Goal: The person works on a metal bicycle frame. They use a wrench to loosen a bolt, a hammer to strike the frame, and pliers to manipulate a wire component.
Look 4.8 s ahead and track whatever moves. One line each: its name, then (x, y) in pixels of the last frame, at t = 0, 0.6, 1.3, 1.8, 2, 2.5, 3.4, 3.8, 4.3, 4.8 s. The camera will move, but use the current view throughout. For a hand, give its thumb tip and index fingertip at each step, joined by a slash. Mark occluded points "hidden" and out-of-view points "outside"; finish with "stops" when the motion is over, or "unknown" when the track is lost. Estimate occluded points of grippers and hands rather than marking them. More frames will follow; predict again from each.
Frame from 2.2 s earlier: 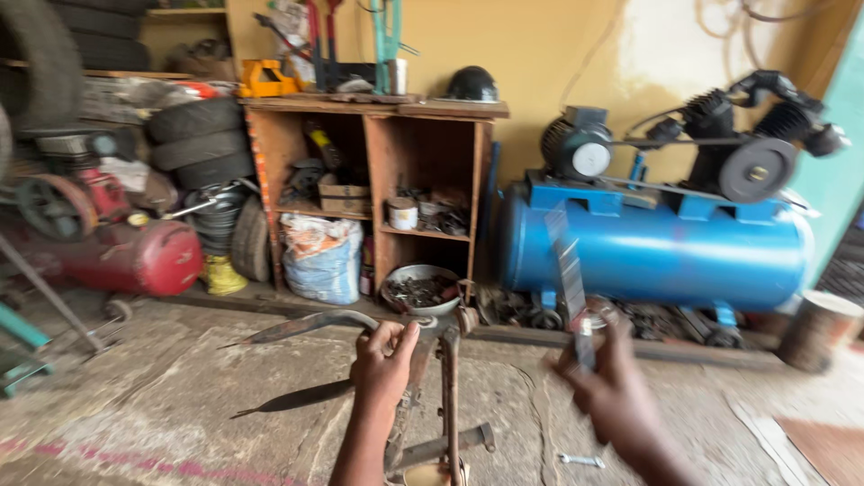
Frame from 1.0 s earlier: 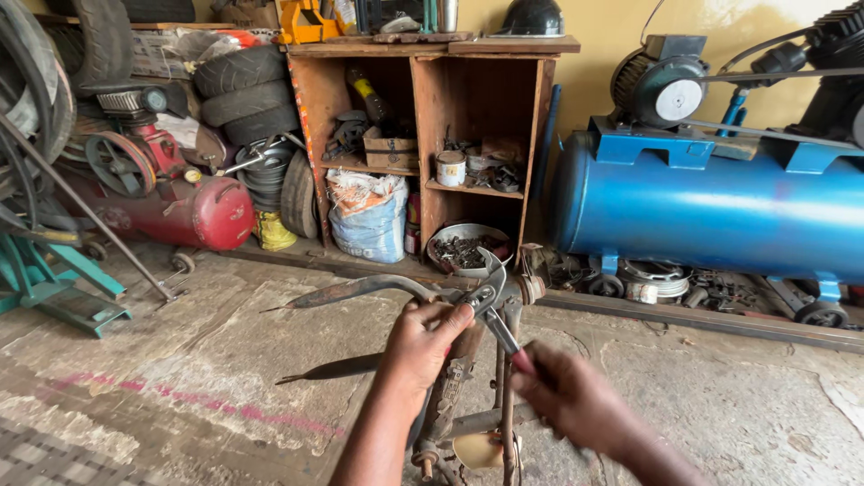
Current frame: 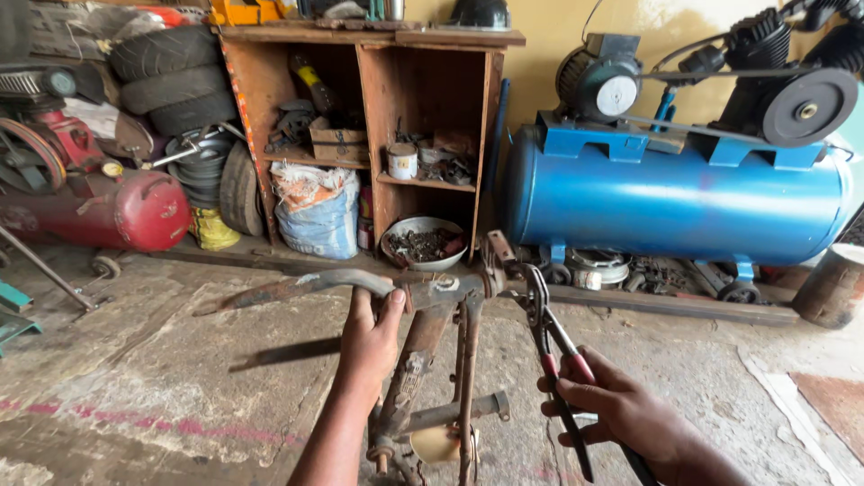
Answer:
red-handled slip-joint pliers: (563, 362) (536, 356) (515, 322) (478, 310) (475, 320) (482, 331) (482, 337) (466, 348) (567, 383) (570, 372)
rusty bicycle frame with fork: (416, 362) (435, 353) (442, 337) (451, 342) (446, 345) (442, 352) (439, 355) (449, 347) (420, 358) (416, 356)
left hand: (398, 292)/(387, 282) (405, 282)/(411, 277) (428, 278)/(436, 295) (450, 291)/(457, 315) (452, 297)/(461, 304) (453, 294)/(459, 317) (452, 294)/(456, 320) (459, 277)/(468, 297) (407, 282)/(402, 291) (397, 281)/(396, 301)
right hand: (561, 373)/(553, 353) (533, 398)/(519, 350) (535, 325)/(521, 328) (503, 331)/(505, 341) (507, 350)/(517, 365) (494, 375)/(498, 379) (492, 374)/(488, 376) (452, 377)/(445, 362) (558, 412)/(564, 404) (569, 392)/(565, 358)

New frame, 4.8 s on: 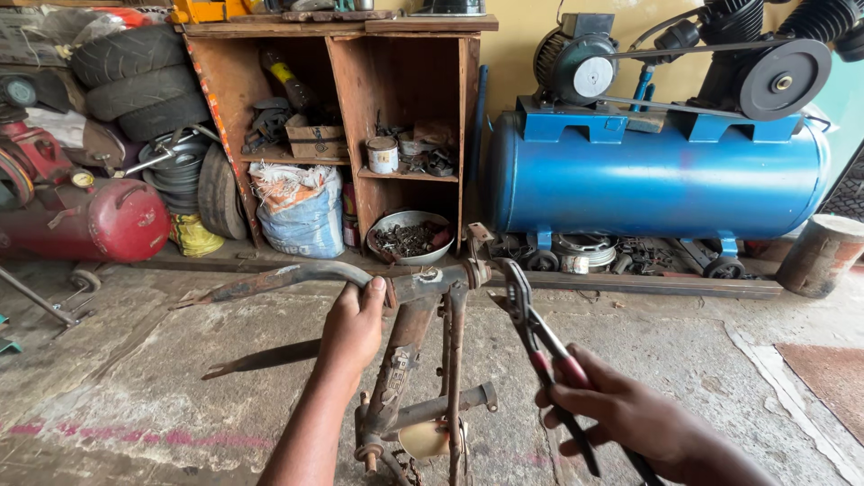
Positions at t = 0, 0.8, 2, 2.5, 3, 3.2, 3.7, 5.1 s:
red-handled slip-joint pliers: (556, 364) (535, 352) (523, 362) (529, 347) (551, 353) (542, 347) (529, 358) (432, 345)
rusty bicycle frame with fork: (402, 356) (414, 353) (417, 358) (414, 352) (417, 351) (416, 348) (417, 356) (423, 343)
left hand: (379, 282)/(380, 301) (376, 277)/(395, 286) (401, 264)/(398, 297) (402, 264)/(395, 293) (403, 251)/(392, 292) (407, 262)/(397, 296) (392, 252)/(394, 306) (417, 292)/(422, 293)
right hand: (555, 385)/(552, 350) (520, 362)/(538, 344) (508, 371)/(511, 389) (518, 376)/(518, 387) (540, 367)/(537, 371) (528, 362)/(523, 365) (515, 369)/(525, 384) (426, 365)/(417, 357)

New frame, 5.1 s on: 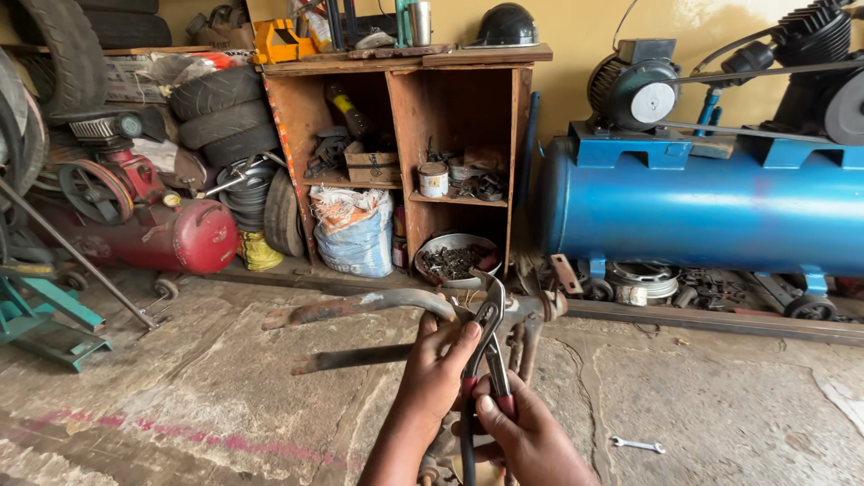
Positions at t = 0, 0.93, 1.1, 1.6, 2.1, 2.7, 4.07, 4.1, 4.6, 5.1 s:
red-handled slip-joint pliers: (487, 378) (492, 370) (483, 379) (583, 360) (600, 404) (596, 394) (586, 374) (586, 374) (599, 355) (597, 358)
rusty bicycle frame with fork: (479, 375) (467, 388) (470, 382) (455, 380) (458, 388) (463, 385) (490, 373) (490, 372) (500, 343) (487, 352)
left hand: (475, 323)/(477, 324) (472, 337)/(481, 344) (475, 327)/(478, 346) (423, 306)/(424, 305) (422, 308)/(432, 308) (423, 313)/(444, 318) outside outside outside (341, 426)/(343, 415)
right hand: (481, 398)/(471, 388) (503, 401)/(484, 400) (484, 395)/(472, 394) (572, 372)/(553, 374) (584, 407)/(575, 399) (572, 408)/(591, 412) (572, 385)/(574, 404) (573, 385)/(574, 402) (583, 364)/(585, 387) (582, 371)/(584, 399)

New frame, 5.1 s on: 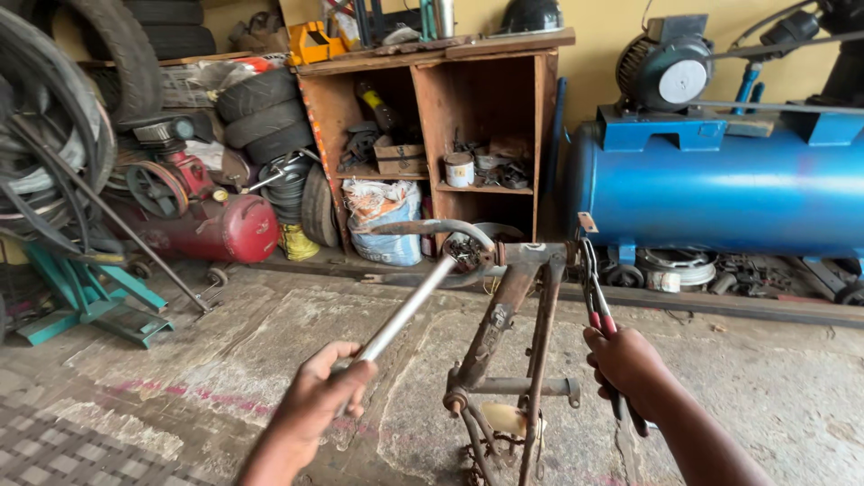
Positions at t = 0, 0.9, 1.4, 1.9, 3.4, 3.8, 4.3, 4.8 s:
red-handled slip-joint pliers: (601, 321) (588, 351) (597, 358) (606, 373) (652, 378) (613, 371) (601, 369) (610, 360)
rusty bicycle frame with fork: (499, 317) (477, 353) (486, 348) (489, 357) (504, 357) (501, 342) (502, 353) (505, 342)
hammer with metal pipe handle: (402, 313) (395, 266) (446, 273) (451, 266) (491, 298) (472, 309) (429, 340) (340, 341)
left hand: (369, 365)/(371, 363) (423, 270)/(410, 258) (478, 266)/(443, 285) (484, 259)/(440, 297) (519, 297)/(463, 298) (490, 296)/(469, 271) (467, 339)/(420, 306) (296, 300)/(315, 312)
right hand: (587, 333)/(589, 359) (573, 367)/(583, 390) (581, 370)/(586, 388) (588, 394)/(593, 402) (628, 397)/(645, 419) (596, 390)/(601, 385) (587, 386)/(590, 380) (593, 376)/(598, 378)

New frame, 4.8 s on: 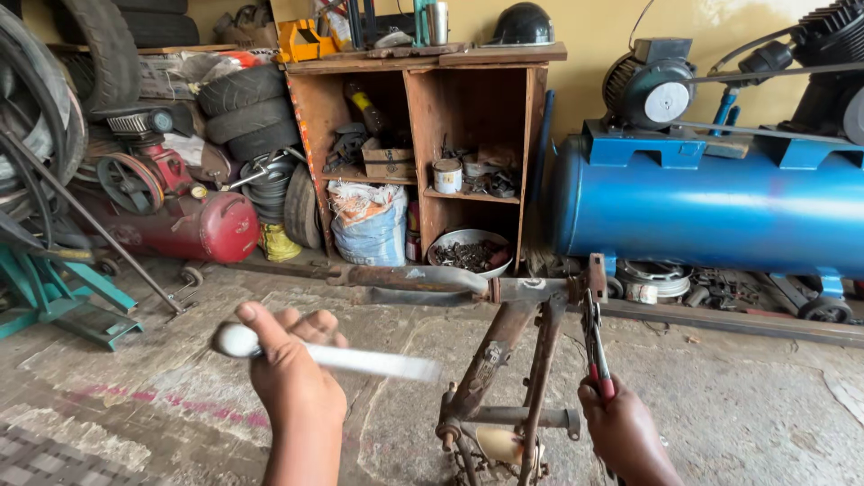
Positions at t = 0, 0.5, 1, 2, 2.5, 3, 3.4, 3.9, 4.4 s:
red-handled slip-joint pliers: (599, 375) (589, 376) (582, 377) (579, 381) (576, 380) (574, 381) (576, 379) (610, 369) (596, 393)
rusty bicycle frame with fork: (494, 354) (484, 363) (477, 360) (479, 367) (472, 367) (466, 370) (466, 367) (469, 371) (468, 374)
hammer with metal pipe handle: (324, 355) (411, 412) (402, 389) (450, 377) (441, 390) (417, 337) (396, 311) (417, 292) (416, 310)
left hand: (278, 311)/(298, 323) (411, 379)/(404, 379) (410, 359)/(410, 341) (464, 357)/(423, 318) (446, 348)/(436, 322) (442, 319)/(423, 329) (430, 289)/(418, 293) (444, 278)/(418, 301) (442, 294)/(413, 315)
right hand: (583, 391)/(587, 393) (573, 391)/(577, 394) (569, 393)/(574, 393) (563, 395)/(568, 399) (561, 391)/(566, 401) (559, 395)/(567, 398) (561, 402)/(581, 379) (611, 377)/(608, 374) (579, 418)/(587, 422)

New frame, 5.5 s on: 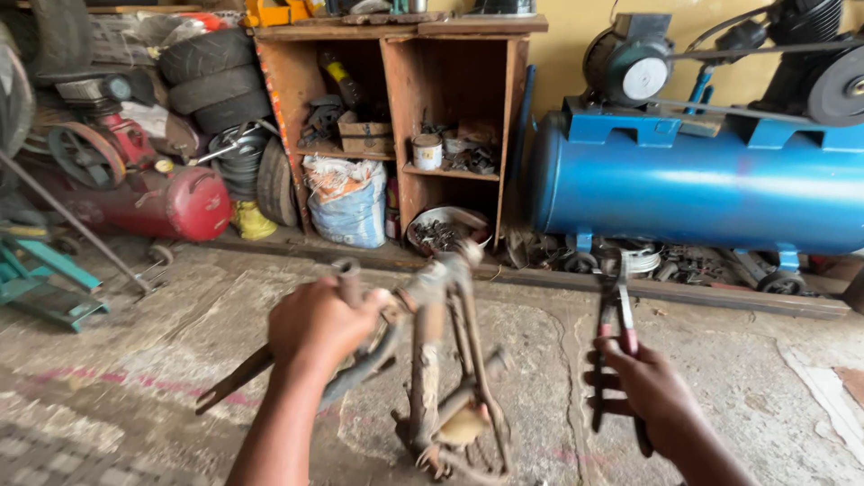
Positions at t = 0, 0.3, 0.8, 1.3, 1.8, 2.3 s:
red-handled slip-joint pliers: (617, 337) (629, 346) (640, 348) (666, 363) (624, 361) (614, 360)
rusty bicycle frame with fork: (428, 354) (356, 311) (415, 334) (488, 400) (471, 414) (474, 417)
hammer with metal pipe handle: (348, 286) (236, 292) (380, 315) (521, 444) (507, 477) (507, 468)
left hand: (382, 288)/(349, 316) (276, 280)/(233, 317) (407, 314)/(377, 339) (541, 432)/(521, 449) (499, 431)/(492, 462) outside/(497, 468)
right hand: (607, 344)/(591, 350) (620, 352)/(608, 358) (626, 355)/(619, 364) (652, 365)/(651, 379) (611, 368)/(616, 382) (603, 366)/(609, 378)

